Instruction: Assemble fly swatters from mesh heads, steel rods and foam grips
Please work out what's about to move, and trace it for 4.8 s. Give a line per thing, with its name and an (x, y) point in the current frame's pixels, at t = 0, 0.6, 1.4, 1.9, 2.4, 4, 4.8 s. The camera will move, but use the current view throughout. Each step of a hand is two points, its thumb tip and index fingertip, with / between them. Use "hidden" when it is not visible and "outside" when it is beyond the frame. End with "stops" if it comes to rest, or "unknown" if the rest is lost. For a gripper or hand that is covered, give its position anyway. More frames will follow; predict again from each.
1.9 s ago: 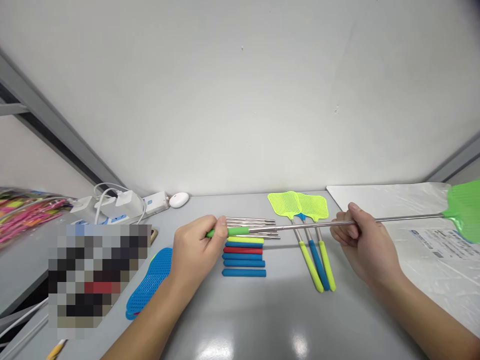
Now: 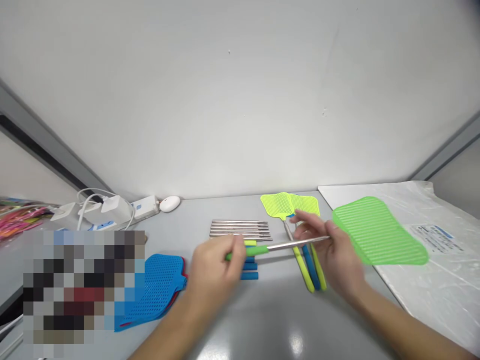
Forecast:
green fly swatter: (329, 238) (327, 246) (317, 232) (299, 222) (301, 225) (289, 231) (289, 231)
left hand: (238, 238)/(230, 264) (278, 267)/(255, 284) (275, 264)/(266, 278) (303, 241)/(298, 265) (305, 243)/(297, 252) (265, 308)/(260, 310) (266, 305)/(262, 309)
right hand: (331, 218)/(300, 214) (320, 227)/(283, 226) (324, 219)/(293, 216) (335, 196)/(319, 198) (320, 202)/(311, 207) unknown

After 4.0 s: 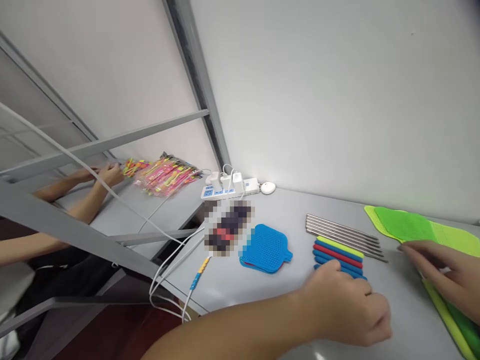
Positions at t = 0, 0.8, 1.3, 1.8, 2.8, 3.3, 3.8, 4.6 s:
telescopic steel rod: (341, 226) (336, 223) (340, 209) outside (445, 274) (415, 274) (390, 275) (386, 285)
blue foam grip: (318, 268) (318, 268) (318, 268) (345, 279) (346, 265) (352, 274) (330, 265) (344, 278)
left hand: (385, 317)/(371, 315) (388, 315)/(375, 316) (395, 332)/(378, 328) (363, 289)/(353, 278) (360, 262)/(359, 265) (366, 272)/(359, 282) (350, 256)/(351, 261) (371, 275)/(368, 275)

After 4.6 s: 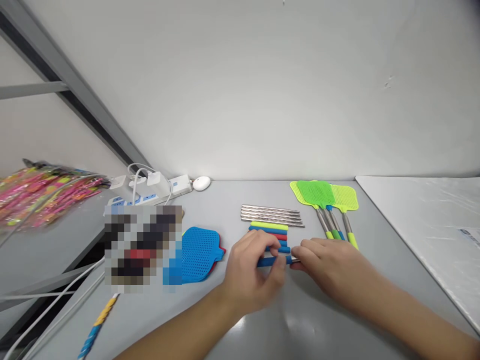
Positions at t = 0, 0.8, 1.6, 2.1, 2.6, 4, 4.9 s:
telescopic steel rod: (295, 260) (351, 232) (292, 290) (293, 282) (293, 288) (332, 225) (329, 222)
blue foam grip: (273, 261) (318, 253) hidden hidden hidden (414, 224) hidden
blue mesh swatter head: (193, 255) (193, 255) (201, 260) (185, 267) (259, 280) (270, 222) (272, 214)
left hand: (283, 256)/(282, 256) (304, 274)/(290, 272) (219, 219)/(214, 232) (202, 198)/(193, 231) (290, 218)/(269, 241) (272, 224)/(275, 228) (275, 220)/(275, 220)
right hand: (296, 260)/(304, 267) (333, 244)/(316, 245) (295, 300)/(281, 294) (292, 291)/(281, 285) (298, 282)/(306, 292) (331, 231)/(333, 219) (338, 227)/(334, 225)

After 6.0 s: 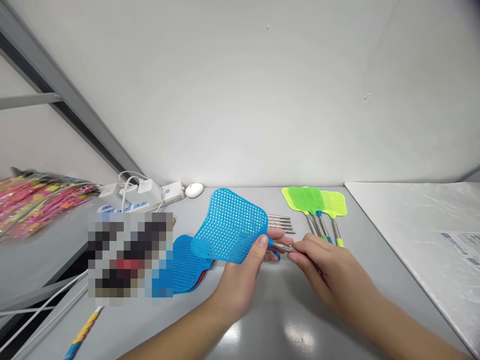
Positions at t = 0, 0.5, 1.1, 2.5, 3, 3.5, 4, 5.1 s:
telescopic steel rod: (288, 249) (291, 256) (275, 236) (235, 253) (241, 239) (211, 278) (222, 257) (208, 266)
blue foam grip: hidden hidden hidden (384, 246) (392, 239) (364, 248) (411, 241) (420, 273)
blue mesh swatter head: (229, 227) (233, 235) (204, 211) (79, 267) (70, 250) outside (12, 277) outside
left hand: (265, 236)/(279, 233) (281, 250)/(291, 241) (248, 220)/(256, 221) (238, 237)/(242, 273) (216, 219)/(225, 253) (273, 250)/(260, 283) (257, 238)/(243, 270) (280, 249)/(263, 288)
right hand: (295, 254)/(293, 264) (291, 258)/(275, 251) (301, 248)/(302, 253) (304, 251)/(309, 252) (313, 238)/(329, 249) (292, 262)/(306, 266) (333, 249)/(350, 254) (320, 266)/(335, 273)

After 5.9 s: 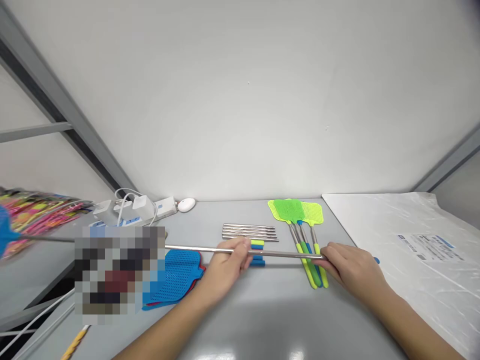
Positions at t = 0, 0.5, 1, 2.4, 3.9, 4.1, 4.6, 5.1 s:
telescopic steel rod: (191, 248) (194, 256) (192, 245) (207, 241) (229, 238) (241, 231) (247, 229) (251, 267)
blue foam grip: (371, 260) (352, 258) (335, 256) (320, 232) (310, 237) (319, 229) (322, 224) (276, 269)
blue mesh swatter head: (4, 230) hidden hidden (58, 251) (109, 240) (133, 234) (135, 239) (189, 268)
left hand: (250, 239)/(245, 267) (257, 245)/(244, 274) (246, 237)/(239, 261) (236, 226)/(229, 253) (214, 219)/(213, 247) (197, 214)/(200, 239) (166, 218)/(188, 223) (227, 249)/(255, 256)
right hand: (319, 259)/(330, 265) (314, 261)/(329, 267) (325, 258)/(336, 262) (305, 237)/(325, 240) (294, 243)/(314, 246) (305, 234)/(325, 238) (313, 225)/(320, 231) (265, 272)/(283, 276)

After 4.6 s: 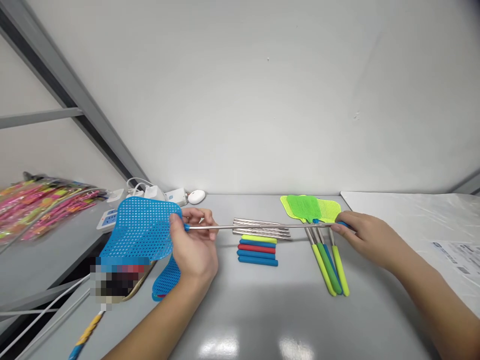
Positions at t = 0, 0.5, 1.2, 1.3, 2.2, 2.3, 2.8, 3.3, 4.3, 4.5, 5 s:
telescopic steel rod: (261, 226) (267, 271) (249, 254) (250, 258) (244, 259) (249, 261) (341, 226) (331, 230) (327, 232) (327, 232) hidden
blue foam grip: (343, 225) (292, 273) (282, 276) (281, 280) (268, 287) (271, 292) (358, 252) (341, 260) (333, 249) stops
blue mesh swatter head: (143, 231) (200, 266) (201, 227) (206, 227) (206, 221) (212, 218) (322, 197) (318, 206) stops
left hand: (175, 211)/(198, 217) (240, 248)/(271, 257) (222, 222)/(241, 223) (228, 225)/(250, 229) (224, 223)/(247, 230) (232, 225)/(256, 230) (298, 300)/(303, 312) (293, 299)/(297, 315) (294, 296)/(288, 315) (298, 304)/(286, 313) (255, 287)/(264, 282)
right hand: (333, 225)/(340, 232) (281, 275)/(299, 280) (285, 285)/(280, 280) (284, 290)/(278, 287) (269, 292)/(264, 302) (276, 293)/(267, 304) (362, 252)/(349, 245) (338, 261)/(335, 248) (335, 266)/(329, 263) (306, 254)/(299, 252) (264, 221)/(265, 226)

